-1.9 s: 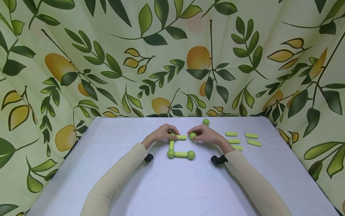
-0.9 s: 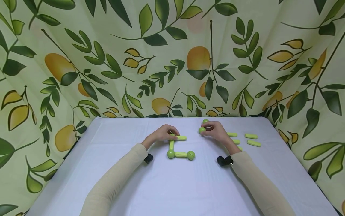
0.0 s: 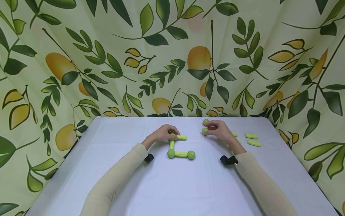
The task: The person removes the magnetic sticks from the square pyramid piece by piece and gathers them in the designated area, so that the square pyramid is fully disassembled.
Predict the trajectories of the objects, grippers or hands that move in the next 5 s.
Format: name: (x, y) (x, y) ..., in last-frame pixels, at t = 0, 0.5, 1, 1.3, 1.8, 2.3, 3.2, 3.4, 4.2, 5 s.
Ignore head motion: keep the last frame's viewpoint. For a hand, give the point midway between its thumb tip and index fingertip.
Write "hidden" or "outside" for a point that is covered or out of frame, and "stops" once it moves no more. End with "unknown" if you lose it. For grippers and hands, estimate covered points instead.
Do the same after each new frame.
lime green magnetic stick: (182, 138) (182, 138) (180, 138) (179, 139) (176, 142) (174, 143) (174, 144) (174, 143) (183, 138) (204, 139)
green magnetic ball: (172, 135) (172, 135) (171, 137) (170, 138) (167, 141) stops
lime green magnetic stick: (172, 145) (172, 145) (171, 145) (169, 146) (166, 150) (164, 152) stops
green magnetic ball: (171, 154) (171, 154) (171, 154) (169, 155) (165, 160) (164, 161) stops
lime green magnetic stick: (182, 154) (182, 154) (181, 154) (179, 156) (175, 160) (174, 161) stops
green magnetic ball: (191, 155) (191, 155) (191, 154) (189, 157) (185, 160) (185, 161) stops
left hand: (180, 138) (180, 138) (175, 138) (174, 139) (171, 142) (169, 144) stops
right hand: (207, 130) (207, 130) (203, 129) (195, 134) (185, 141) (177, 144) (176, 145) (177, 145) (187, 140) (209, 142)

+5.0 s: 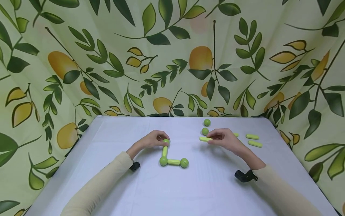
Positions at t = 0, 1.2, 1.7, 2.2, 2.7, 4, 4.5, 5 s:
lime green magnetic stick: (205, 139) (251, 148) (256, 149) (257, 151) stops
green magnetic ball: (167, 142) (166, 142) (166, 142) (166, 142) (167, 142) (168, 142) (169, 143) (175, 145)
green magnetic ball: (163, 161) (164, 161) (164, 161) (163, 161) (163, 161) (159, 160) (156, 157) (157, 155)
lime green magnetic stick: (174, 162) (174, 162) (174, 162) (174, 162) (174, 162) (169, 163) (163, 163) (162, 163)
green magnetic ball: (184, 163) (184, 163) (184, 163) (184, 163) (184, 163) (179, 168) (171, 170) (167, 173)
right hand: (210, 141) (257, 150) (262, 151) (263, 153) (263, 152) (235, 134) (223, 141) (214, 144)

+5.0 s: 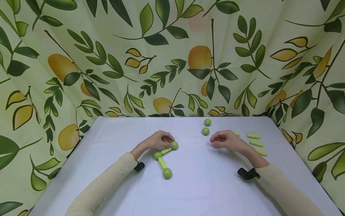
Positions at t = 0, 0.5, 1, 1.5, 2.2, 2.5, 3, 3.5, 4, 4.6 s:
green magnetic ball: (175, 145) (180, 152) (180, 153) (180, 154) (180, 153) (180, 153) (184, 152) (199, 147) (212, 141) (215, 139)
green magnetic ball: (167, 173) (161, 176) (159, 177) (158, 176) (157, 173) stops
left hand: (175, 145) (180, 152) (174, 155) (167, 156) stops
right hand: (214, 144) (205, 147) (196, 147) (182, 155) (179, 156) (179, 156) (184, 155) (199, 149) (213, 142) (215, 140)

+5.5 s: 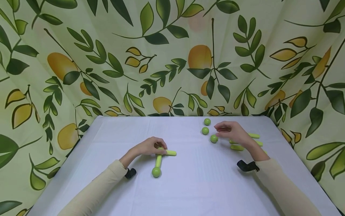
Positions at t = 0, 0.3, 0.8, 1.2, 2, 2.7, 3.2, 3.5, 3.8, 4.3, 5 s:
lime green magnetic stick: (171, 153) (170, 152) (170, 153) (170, 152) (169, 153) (169, 153) (176, 150) (191, 148) (201, 148) (222, 151) (247, 158)
right hand: (218, 132) (211, 135) (192, 149) (182, 151) (172, 155) (172, 155) (180, 152) (195, 150) (206, 150) (227, 153) (253, 160)

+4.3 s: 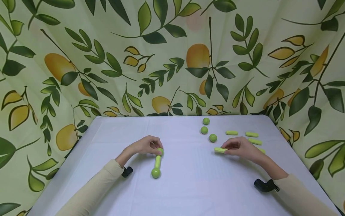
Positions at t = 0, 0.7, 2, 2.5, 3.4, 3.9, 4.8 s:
lime green magnetic stick: (220, 150) (246, 157) (258, 159) stops
green magnetic ball: (156, 173) (156, 172) (156, 173) (156, 173) (156, 172) (157, 173) (145, 165)
right hand: (226, 152) (252, 158) (266, 160) (257, 153) (227, 146) (214, 146) (196, 149)

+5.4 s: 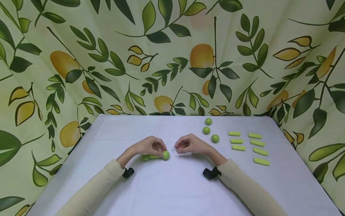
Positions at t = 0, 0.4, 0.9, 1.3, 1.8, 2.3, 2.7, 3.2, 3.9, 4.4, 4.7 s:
green magnetic ball: (165, 155) (165, 155) (165, 155) (166, 155) (178, 153) (189, 151) (200, 150) (209, 149) (213, 149) stops
left hand: (165, 154) (156, 158) (152, 158) stops
right hand: (178, 151) (169, 155) (163, 159) (164, 159) (177, 156) (187, 152) (199, 151) (209, 150) (214, 150) (214, 149) (214, 144)

